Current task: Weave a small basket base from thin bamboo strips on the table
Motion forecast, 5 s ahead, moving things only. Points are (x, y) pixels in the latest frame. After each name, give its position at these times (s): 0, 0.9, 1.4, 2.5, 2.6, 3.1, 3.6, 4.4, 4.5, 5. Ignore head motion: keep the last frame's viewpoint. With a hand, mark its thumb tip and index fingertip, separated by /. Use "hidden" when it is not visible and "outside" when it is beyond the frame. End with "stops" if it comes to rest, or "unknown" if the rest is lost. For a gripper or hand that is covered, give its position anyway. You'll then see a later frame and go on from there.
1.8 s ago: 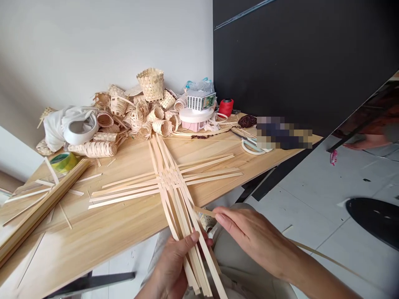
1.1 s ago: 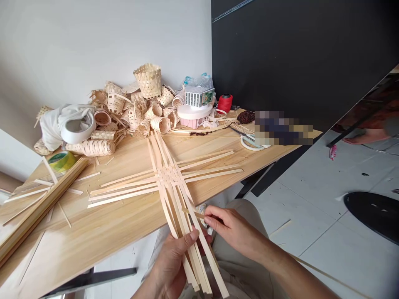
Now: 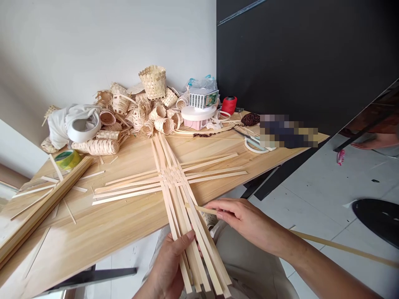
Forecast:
long yellowish bamboo strip: (284, 231) (280, 228) (284, 224) (265, 240) (266, 237) (306, 243) (309, 247) (279, 264) (279, 263) (281, 258)
left hand: (193, 229)/(197, 230) (181, 223)/(190, 221) (186, 228)/(190, 225) (184, 229)/(192, 227) (183, 228)/(191, 227) (183, 229)/(187, 231) (194, 232)/(196, 232) (204, 233)/(199, 235) stops
right hand: (216, 210)/(202, 210) (217, 211)/(204, 212) (225, 212)/(214, 215) (202, 217)/(188, 217) (204, 214)/(190, 213) (232, 207)/(219, 205) (233, 212)/(220, 215) (222, 223)/(214, 222) (224, 223)/(215, 220) (229, 217)/(220, 216)

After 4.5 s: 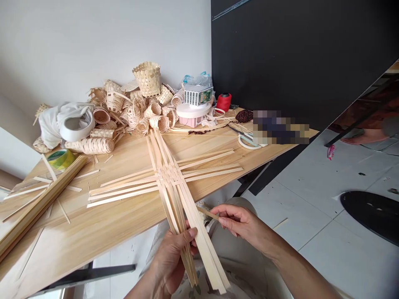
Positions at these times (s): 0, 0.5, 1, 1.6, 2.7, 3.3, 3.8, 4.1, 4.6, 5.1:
long yellowish bamboo strip: (268, 253) (270, 249) (290, 230) (281, 221) (259, 255) (256, 236) (256, 233) (255, 230) stops
left hand: (197, 229)/(193, 229) (196, 228)/(192, 229) (193, 230)/(191, 229) (193, 229)/(193, 230) (186, 229)/(188, 230) (186, 232)/(188, 231) (188, 229)/(187, 229) (188, 230)/(186, 230) (187, 229)/(186, 233) (184, 225)/(185, 226)
right hand: (217, 218)/(209, 216) (222, 212)/(213, 211) (225, 215)/(209, 215) (211, 208)/(200, 212) (197, 215)/(193, 214) (196, 214)/(191, 212) (202, 217)/(180, 210) stops

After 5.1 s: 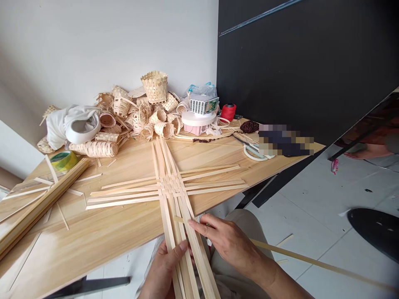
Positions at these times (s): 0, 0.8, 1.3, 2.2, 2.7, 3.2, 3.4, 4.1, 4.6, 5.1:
long yellowish bamboo strip: (268, 247) (267, 246) (266, 245) (288, 235) (263, 128) (239, 141) stops
left hand: (189, 239)/(189, 240) (187, 243)/(184, 230) (186, 244)/(183, 229) (185, 238)/(187, 241) unknown
right hand: (209, 229)/(187, 223) (209, 231)/(187, 224) (212, 231)/(187, 224) (241, 227)/(218, 224) (188, 149)/(184, 152) (196, 190)/(198, 191) (197, 190)/(196, 193) (193, 188)/(194, 194) (193, 190)/(195, 194) (190, 191)/(191, 191)

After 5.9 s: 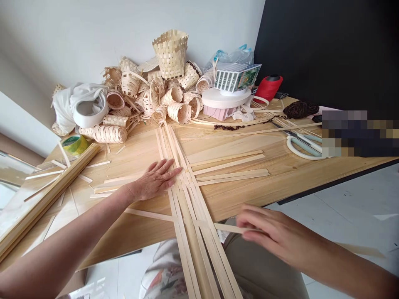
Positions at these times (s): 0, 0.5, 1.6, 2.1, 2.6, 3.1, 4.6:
pale bamboo strip: (231, 228) hidden (236, 238) (233, 244) (226, 239) (234, 236) (237, 260)
left hand: (173, 180)/(180, 169) (172, 180)/(179, 168) (189, 208)/(201, 202) (198, 242)/(205, 235) (199, 238)/(202, 236) (197, 237)/(206, 230) (205, 259)/(209, 247)

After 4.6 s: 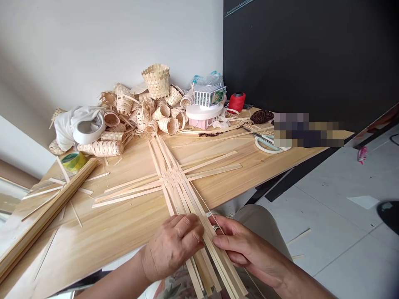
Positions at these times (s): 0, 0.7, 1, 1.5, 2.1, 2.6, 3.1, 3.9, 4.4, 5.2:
woven bamboo basket base: (174, 179) (173, 179) (173, 180) (173, 179) (170, 179) (171, 178) (167, 176) (165, 176) (166, 178) (167, 181)
pale bamboo strip: (223, 234) (228, 230) (259, 236) (250, 246) (247, 251) (244, 252) (232, 248) (215, 240) (244, 228) (278, 232)
left hand: (200, 242)/(203, 231) (199, 231)/(204, 225) (198, 230)/(203, 226) (200, 231)/(205, 227) (192, 223)/(200, 223) (187, 220)/(197, 217) (184, 217)/(190, 210) (178, 211)/(181, 207) (182, 219)/(192, 215) (179, 219)/(189, 214)
right hand: (211, 237)/(207, 231) (221, 220)/(211, 222) (245, 219)/(244, 233) (236, 231)/(238, 245) (235, 236)/(236, 246) (231, 237)/(230, 241) (222, 234)/(223, 238) (210, 229)/(211, 234) (218, 219)/(211, 215) (230, 217)/(213, 210)

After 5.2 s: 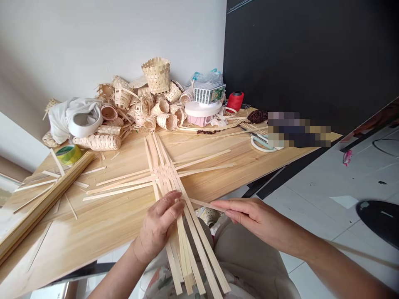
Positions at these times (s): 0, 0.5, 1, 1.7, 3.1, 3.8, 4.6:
pale bamboo strip: (268, 224) (274, 218) (240, 238) (233, 233) (242, 234) (244, 233) (243, 229)
left hand: (175, 212)/(185, 207) (181, 215)/(186, 203) (184, 221)/(184, 206) (173, 227)/(187, 219) (171, 218)/(175, 206) (172, 218)/(176, 213) (171, 219)/(176, 216)
right hand: (224, 210)/(208, 204) (219, 206)/(205, 203) (198, 216)/(181, 201) (200, 210)/(183, 197) (203, 212)/(179, 200) (200, 210)/(184, 201) (203, 209)/(191, 212)

